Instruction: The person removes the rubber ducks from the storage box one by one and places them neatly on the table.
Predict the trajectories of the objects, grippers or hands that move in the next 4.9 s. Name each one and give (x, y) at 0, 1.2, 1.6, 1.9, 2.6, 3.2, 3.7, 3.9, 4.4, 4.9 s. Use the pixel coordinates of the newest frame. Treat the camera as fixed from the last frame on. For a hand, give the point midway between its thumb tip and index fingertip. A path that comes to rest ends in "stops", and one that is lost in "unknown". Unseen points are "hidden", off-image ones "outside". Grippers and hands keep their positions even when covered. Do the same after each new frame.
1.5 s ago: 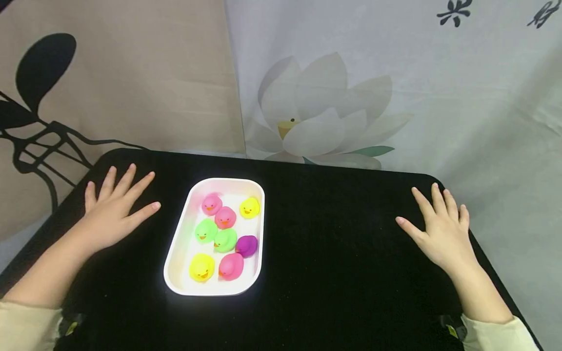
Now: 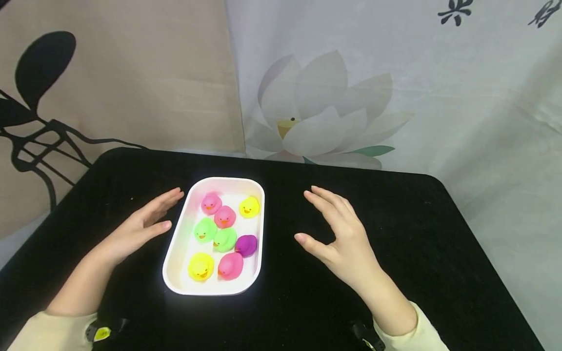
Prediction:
yellow rubber duck: (201, 266) (201, 266) (201, 266) (201, 266) (201, 266) (201, 268) (201, 265) (202, 264) (209, 250) (226, 230)
left hand: (171, 207) (177, 222) stops
right hand: (294, 213) (207, 253) (195, 262) (194, 266) (193, 273) (192, 273) (191, 269) (191, 267) (202, 252) (218, 232)

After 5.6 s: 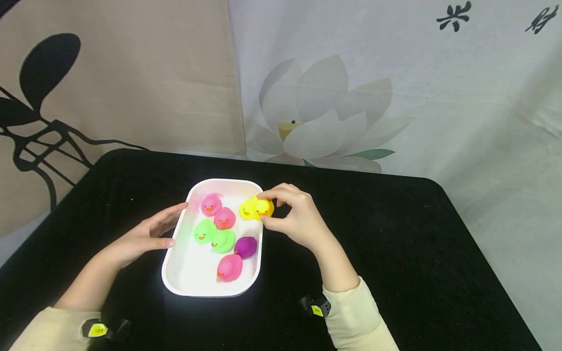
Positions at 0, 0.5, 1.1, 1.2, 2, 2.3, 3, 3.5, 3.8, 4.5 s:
yellow rubber duck: (263, 207) (276, 203) (284, 204) (285, 204) (287, 211) stops
right hand: (254, 208) (270, 203) (278, 204) (279, 204) (281, 210) (282, 212) (282, 207) (270, 203) (257, 212) (230, 240)

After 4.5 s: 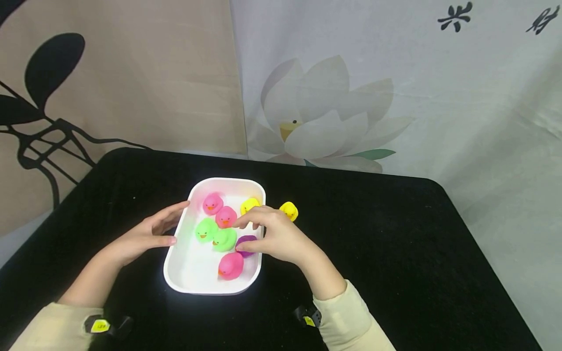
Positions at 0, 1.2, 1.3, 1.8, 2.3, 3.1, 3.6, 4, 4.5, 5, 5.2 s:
pink rubber duck: (231, 265) (231, 265) (231, 265) (230, 264) (229, 262) (232, 242) (250, 226) (262, 218) (281, 208) (296, 203) (300, 203)
right hand: (231, 238) (217, 266) (217, 267) (218, 268) (217, 263) (224, 244) (241, 229) (255, 220) (274, 210) (289, 204) (294, 204)

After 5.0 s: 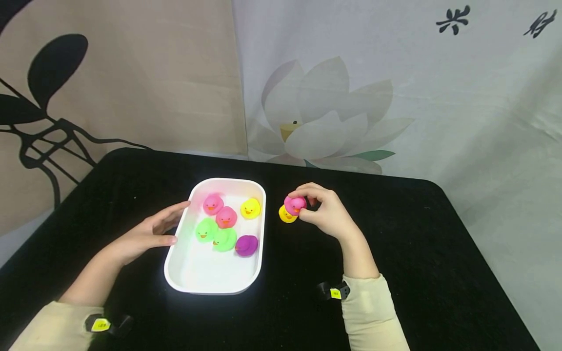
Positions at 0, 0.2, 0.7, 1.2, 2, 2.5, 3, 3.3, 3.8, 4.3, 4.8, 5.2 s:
pink rubber duck: (295, 204) (300, 204) (307, 206) (308, 210) stops
right hand: (288, 205) (293, 204) (301, 206) (302, 209) (302, 214) (303, 212) (289, 206) (276, 208) (256, 221) (242, 233) (239, 239) (235, 243)

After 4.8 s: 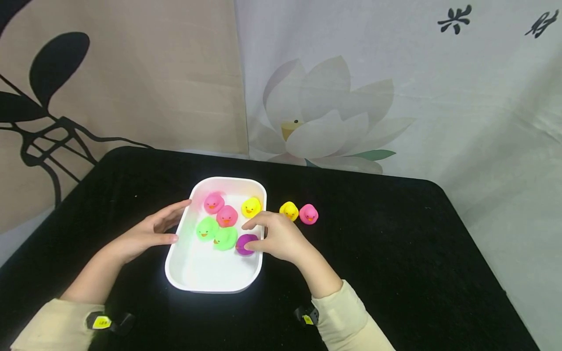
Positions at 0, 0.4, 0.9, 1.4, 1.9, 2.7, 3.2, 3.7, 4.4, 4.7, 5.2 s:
purple rubber duck: (247, 244) (247, 244) (247, 243) (246, 246) (247, 238) (268, 214) (289, 202) (314, 197) (329, 205) (330, 209) (330, 214)
right hand: (239, 238) (236, 242) (236, 242) (236, 243) (238, 234) (260, 214) (286, 203) (310, 197) (325, 203) (327, 208) (326, 213)

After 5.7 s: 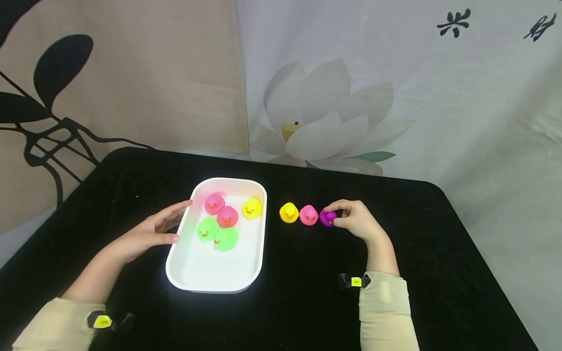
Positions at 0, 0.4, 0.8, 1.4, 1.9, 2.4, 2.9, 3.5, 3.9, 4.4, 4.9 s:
right hand: (324, 216) (324, 216) (324, 211) (316, 193) (289, 194) (249, 213) (227, 231) (215, 243) (215, 239) (216, 237) (218, 236)

